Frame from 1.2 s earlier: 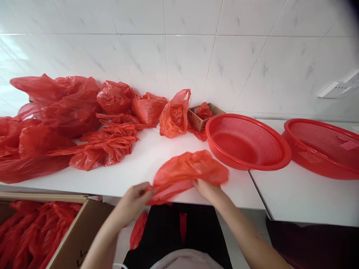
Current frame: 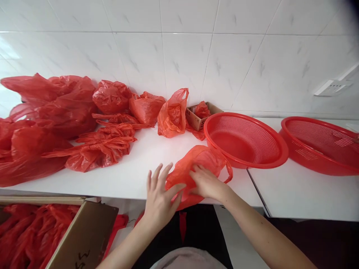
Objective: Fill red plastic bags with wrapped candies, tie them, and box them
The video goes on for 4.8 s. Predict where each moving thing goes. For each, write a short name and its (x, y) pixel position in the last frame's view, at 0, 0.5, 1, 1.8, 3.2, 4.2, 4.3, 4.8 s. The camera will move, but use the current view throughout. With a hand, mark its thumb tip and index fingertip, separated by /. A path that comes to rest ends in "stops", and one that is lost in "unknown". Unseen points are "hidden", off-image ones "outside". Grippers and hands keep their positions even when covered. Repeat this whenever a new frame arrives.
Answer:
red plastic bag: (194, 176) (186, 184) (186, 188) (186, 188) (186, 188) (197, 201) (198, 203) (199, 206)
red plastic basket with candies: (323, 145) (323, 145) (323, 145) (358, 149) (234, 133) (255, 145) stops
empty red plastic basket: (246, 140) (246, 140) (246, 140) (246, 140) (295, 136) (318, 135) stops
yellow wrapped candy: hidden hidden hidden hidden (225, 148) (245, 149) (247, 149) (203, 192)
left hand: (176, 186)/(181, 181) (148, 174)/(162, 168) (160, 174)/(167, 167) (178, 194)/(184, 186) (166, 192)/(169, 184) (162, 189)/(161, 182) (163, 187)/(161, 178) (172, 180)/(164, 164)
right hand: (189, 190)/(183, 172) (206, 201)/(193, 178) (317, 160)/(323, 155) (334, 163)/(346, 165) (251, 170)/(255, 165) unknown

